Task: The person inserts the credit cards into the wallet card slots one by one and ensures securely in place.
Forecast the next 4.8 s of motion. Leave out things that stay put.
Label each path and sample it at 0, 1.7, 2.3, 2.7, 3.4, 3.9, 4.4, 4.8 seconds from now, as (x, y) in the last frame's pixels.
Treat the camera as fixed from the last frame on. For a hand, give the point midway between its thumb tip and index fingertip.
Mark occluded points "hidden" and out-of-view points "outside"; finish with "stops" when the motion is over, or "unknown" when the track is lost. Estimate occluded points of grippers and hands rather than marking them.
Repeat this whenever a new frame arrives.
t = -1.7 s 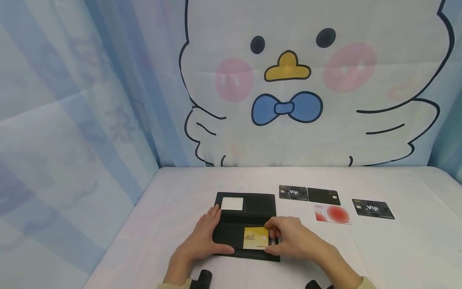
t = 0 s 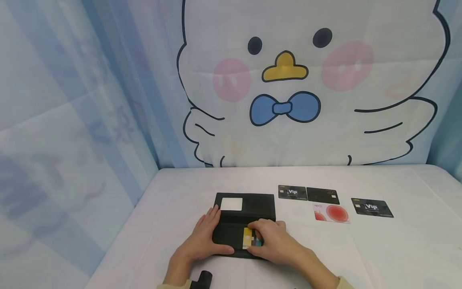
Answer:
right hand: (248, 237) (327, 205) (336, 211) (337, 212) stops

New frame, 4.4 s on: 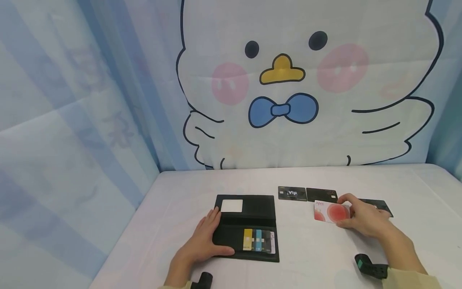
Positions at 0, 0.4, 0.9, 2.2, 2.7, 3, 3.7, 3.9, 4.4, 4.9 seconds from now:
red and white card: (331, 212) (332, 214) (322, 211) (257, 236) (255, 236) (256, 235) (254, 230) stops
right hand: (338, 212) (338, 215) (326, 212) (261, 234) stops

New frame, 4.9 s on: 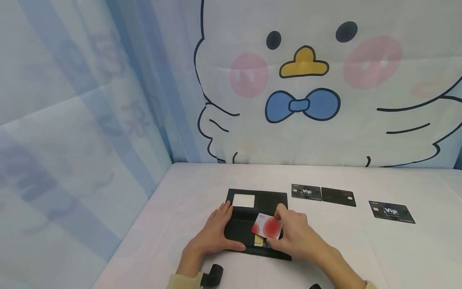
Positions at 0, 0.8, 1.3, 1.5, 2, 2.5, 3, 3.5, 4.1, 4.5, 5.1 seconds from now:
red and white card: (267, 226) (265, 236) (266, 236) (266, 235) (264, 235) (263, 236) (258, 235) (257, 236) stops
right hand: (271, 230) (267, 239) (269, 236) (269, 235) (270, 236) (273, 238) (263, 237) (261, 237) (256, 237) (255, 237) (258, 232)

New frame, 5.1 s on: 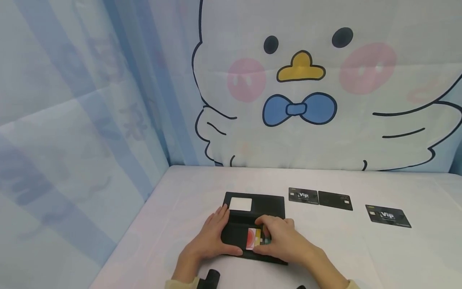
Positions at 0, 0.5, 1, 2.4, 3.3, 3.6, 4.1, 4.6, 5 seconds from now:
black VIP card: (388, 216) (388, 216) (388, 216) hidden hidden (389, 214) (357, 200) (310, 206) (295, 204)
right hand: (254, 236) (275, 218) (316, 205) unknown

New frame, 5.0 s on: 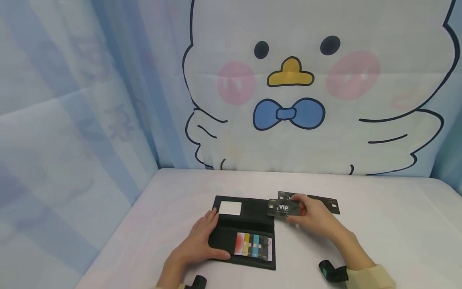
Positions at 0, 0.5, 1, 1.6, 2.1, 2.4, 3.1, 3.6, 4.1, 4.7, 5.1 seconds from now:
black VIP card: (284, 208) (280, 210) (279, 213) (276, 213) (274, 213) (271, 212) stops
right hand: (289, 209) (285, 209) (283, 213) (287, 213) (283, 213) (277, 212) (274, 212) (270, 211) (270, 210) (285, 204) (310, 200)

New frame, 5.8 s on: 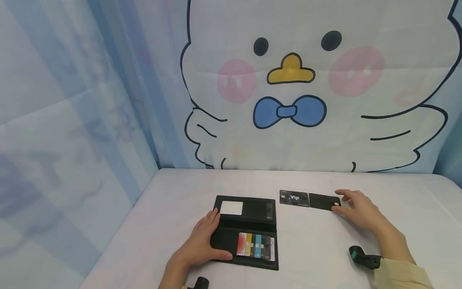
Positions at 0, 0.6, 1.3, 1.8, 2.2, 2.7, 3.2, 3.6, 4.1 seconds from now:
plain black card: (325, 202) (325, 202) (326, 202) (325, 203) (325, 204) (321, 198) (307, 197) (292, 197) (280, 206)
right hand: (334, 199) (336, 201) (337, 201) (333, 202) (333, 204) (328, 199) (314, 197) (299, 197) (287, 205)

